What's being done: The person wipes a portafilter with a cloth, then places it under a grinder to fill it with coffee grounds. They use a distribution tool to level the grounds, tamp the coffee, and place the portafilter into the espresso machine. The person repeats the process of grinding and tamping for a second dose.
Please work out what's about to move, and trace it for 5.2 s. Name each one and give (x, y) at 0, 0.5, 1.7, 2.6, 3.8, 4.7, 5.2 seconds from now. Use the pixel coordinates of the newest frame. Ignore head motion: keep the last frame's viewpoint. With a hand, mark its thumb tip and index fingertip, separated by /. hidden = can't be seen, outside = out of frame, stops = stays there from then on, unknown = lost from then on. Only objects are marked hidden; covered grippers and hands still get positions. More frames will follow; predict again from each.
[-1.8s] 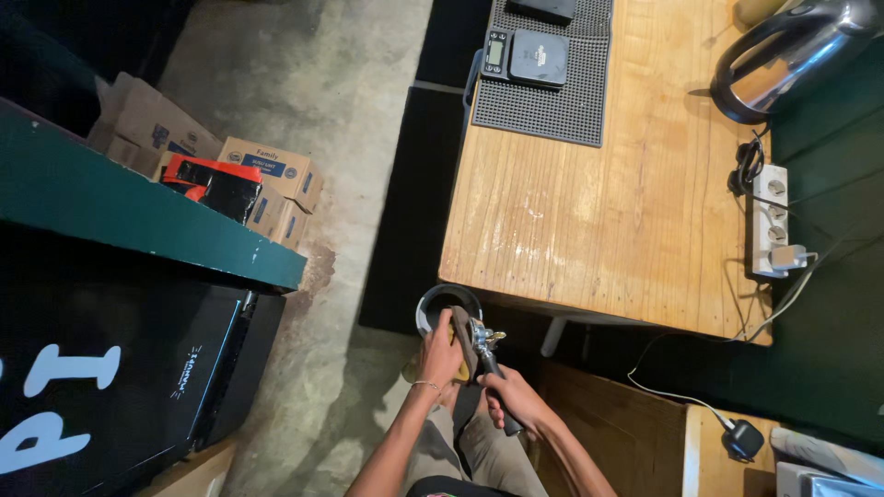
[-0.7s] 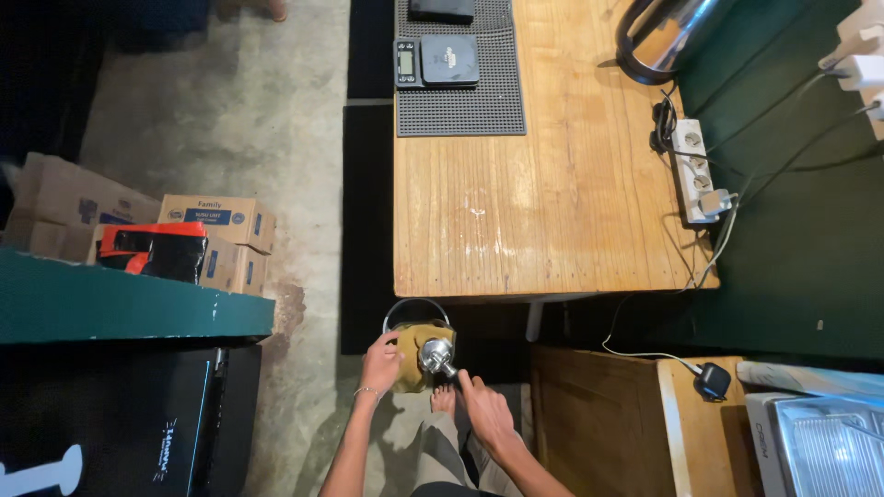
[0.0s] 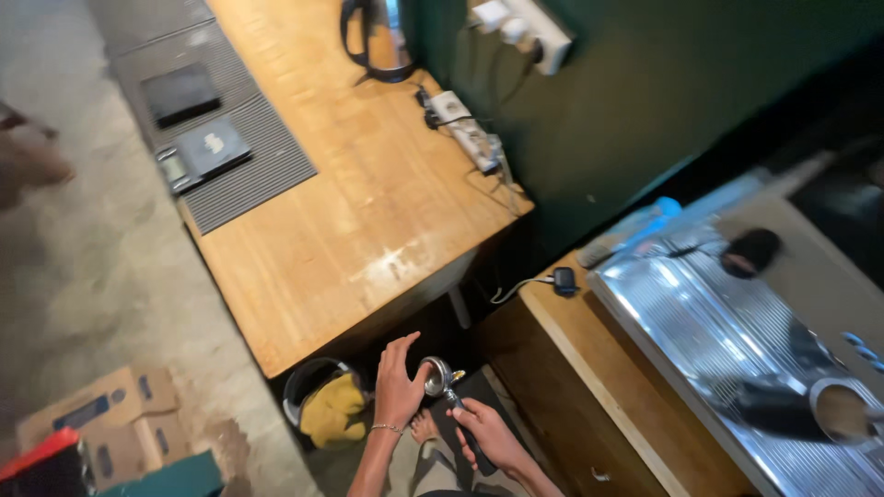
black-handled portafilter: (447, 391) (694, 467) outside stops
left hand: (427, 363)/(419, 335) (632, 437)/(639, 431) outside outside outside outside outside
right hand: (453, 408)/(446, 418) (684, 496)/(680, 483) outside outside outside outside outside

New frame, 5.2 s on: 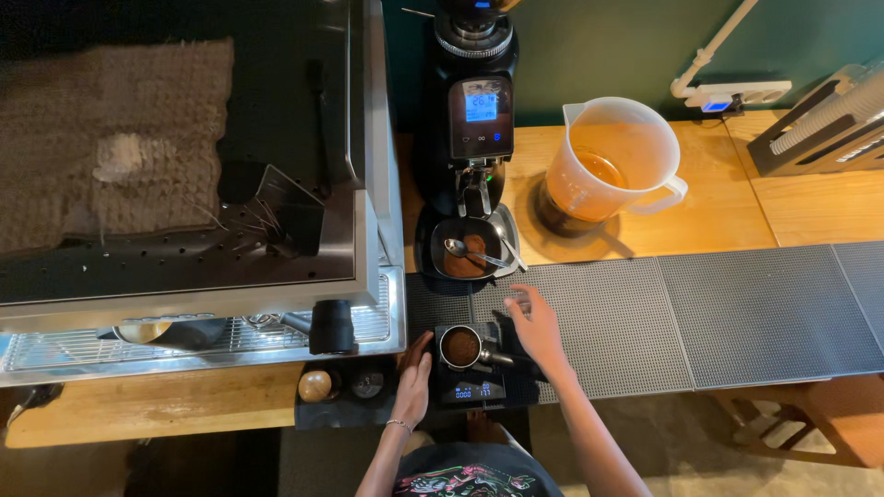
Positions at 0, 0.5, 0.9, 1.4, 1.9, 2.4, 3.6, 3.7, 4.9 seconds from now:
black-handled portafilter: (485, 353) (485, 353) (485, 353) (485, 353) (485, 353) (485, 353) (485, 353) (485, 353) (367, 445)
metal spoon: (470, 253) (468, 248) (470, 249) (473, 265) (483, 286) (497, 341) (465, 264) (465, 264) hidden
metal dosing ring: (460, 345) (460, 345) (460, 345) (460, 345) (460, 345) (460, 345) (460, 345) (460, 345) (352, 424)
left hand: (425, 355)/(430, 334) (426, 356)/(430, 334) (426, 356)/(429, 333) (425, 356)/(429, 334) (425, 358)/(430, 336) (425, 357)/(430, 335) (425, 357)/(432, 336) (426, 357)/(431, 336) (352, 449)/(375, 445)
right hand: (508, 300)/(509, 288) (493, 245)/(497, 237) (492, 244)/(482, 242) (498, 258)/(487, 258) (533, 285)/(518, 282) (527, 346)/(514, 344) (500, 291)/(505, 275) (508, 308)/(511, 294) (364, 471)/(372, 472)

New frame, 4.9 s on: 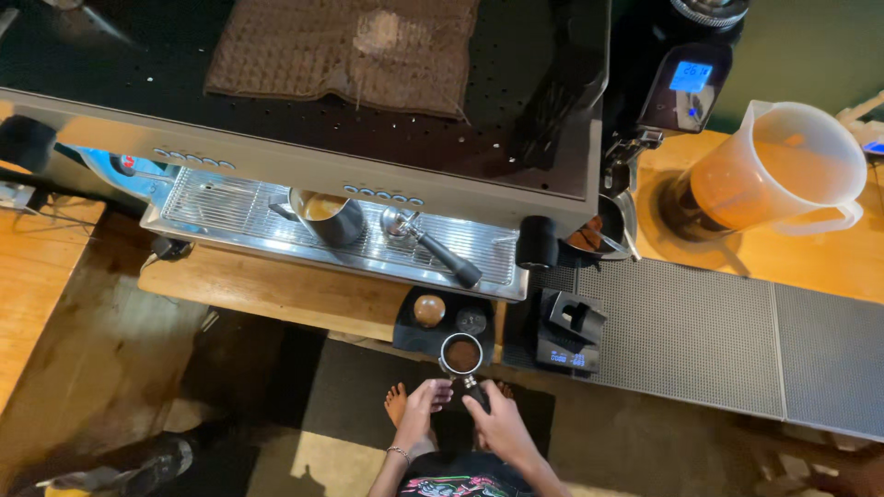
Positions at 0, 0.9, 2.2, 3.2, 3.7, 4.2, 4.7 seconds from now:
black-handled portafilter: (468, 377) (411, 377) stops
metal dosing ring: (461, 353) (417, 356) hidden (493, 343) stops
round black distribution tool: (471, 322) (471, 322) (466, 322) (410, 354) (410, 355) (466, 317) (468, 319)
left hand: (433, 380)/(451, 384) (413, 386)/(418, 406) (416, 384)/(411, 410) (417, 383)/(415, 403) (416, 384)/(415, 405) (415, 382)/(409, 411) (413, 380)/(405, 411)
right hand: (464, 398)/(470, 402) (402, 378)/(432, 337) (460, 339)/(463, 303) (407, 340)/(434, 356) (413, 378)/(403, 345) (458, 337)/(459, 305) (412, 324)/(413, 296)

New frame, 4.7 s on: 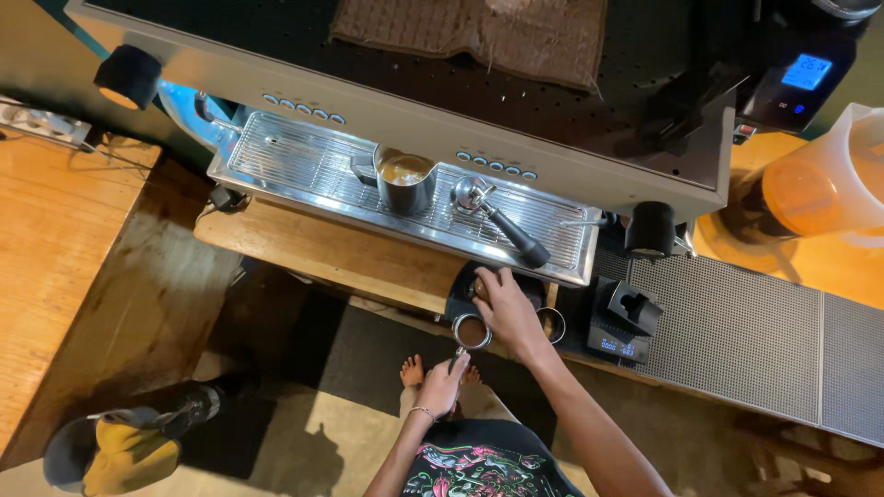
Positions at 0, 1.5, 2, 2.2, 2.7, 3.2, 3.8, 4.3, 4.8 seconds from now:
black-handled portafilter: (461, 349) (447, 356) (448, 359) (451, 358) (465, 351) (398, 361) (251, 271) (176, 134) (148, 104)
wooden-handled tamper: (483, 287) (459, 324) (460, 323) (465, 320) (478, 284) stops
left hand: (467, 355)/(457, 384) (464, 359)/(460, 365) (463, 356)/(461, 369) (463, 357)/(456, 380) (464, 353)/(453, 385) (422, 365)/(409, 389) (291, 281)/(290, 327) (212, 224)/(252, 243) (253, 250)/(280, 264)
right hand: (475, 299)/(478, 272) (438, 324)/(450, 327) (439, 325)/(450, 322) (444, 331)/(455, 308) (474, 301)/(473, 271) (401, 324)/(407, 323) (280, 293)/(277, 290) (273, 163)/(278, 160) (275, 115)/(283, 120)

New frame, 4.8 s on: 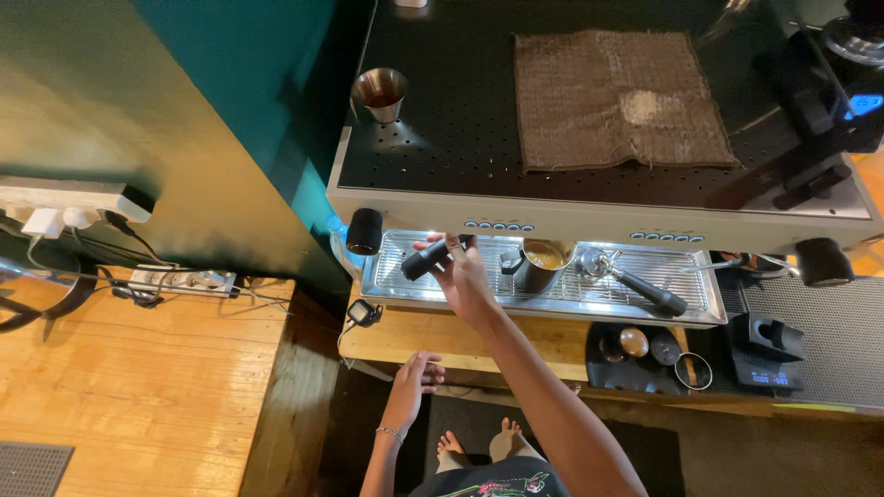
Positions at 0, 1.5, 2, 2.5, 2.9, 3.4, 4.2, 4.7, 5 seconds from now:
black-handled portafilter: (617, 275) (617, 275) (617, 275) (617, 275) (617, 275) (617, 275) (620, 283) (762, 389) (808, 396)
black-handled portafilter: (442, 250) (469, 268) stops
dark metal pitcher: (541, 264) (502, 261) (484, 260) (493, 258) stops
left hand: (422, 354)/(442, 362) (457, 257)/(466, 253) (435, 248)/(443, 239) (480, 236)/(474, 250) (480, 231)/(464, 261) (507, 284)/(511, 288) (557, 331)/(564, 323) (766, 396)/(785, 368) (787, 394)/(780, 360)
right hand: (450, 234)/(448, 236) (504, 281)/(535, 239) (488, 275)/(520, 237) (502, 291)/(508, 273) (495, 280)/(501, 262) (507, 292)/(512, 275) (625, 299)/(632, 284) (768, 402)/(773, 407) (828, 417)/(812, 409)

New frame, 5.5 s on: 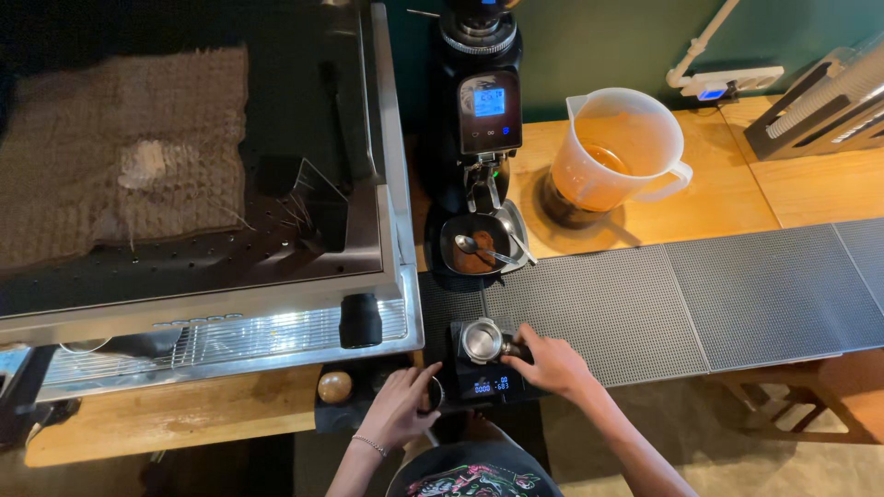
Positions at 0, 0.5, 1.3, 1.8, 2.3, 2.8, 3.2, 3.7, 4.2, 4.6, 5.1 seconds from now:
black-handled portafilter: (500, 345) (507, 347) (503, 348) (503, 348) (503, 348) (499, 345) (502, 318) (487, 210) (484, 205) (487, 210) (488, 215)
metal dosing ring: (428, 393) (485, 339) (478, 340) (478, 340) (478, 340) (478, 340) (486, 298) (483, 186) stops
left hand: (436, 416)/(440, 364) (497, 362)/(498, 312) (443, 375)/(441, 348) (446, 377)/(442, 353) (446, 374)/(442, 348) (450, 356)/(446, 328) (446, 318)/(448, 293) (448, 241)/(450, 230) (451, 244)/(453, 233) (455, 284)/(456, 268) (451, 337)/(443, 325)
right hand: (505, 360)/(522, 346) (517, 365)/(516, 351) (530, 376)/(532, 361) (533, 374)/(527, 373) (533, 376)/(532, 366) (523, 366)/(519, 334) (515, 340)/(522, 334) (488, 230)/(494, 233) (482, 223)/(483, 229) (493, 232)/(496, 226) (517, 326)/(514, 319)

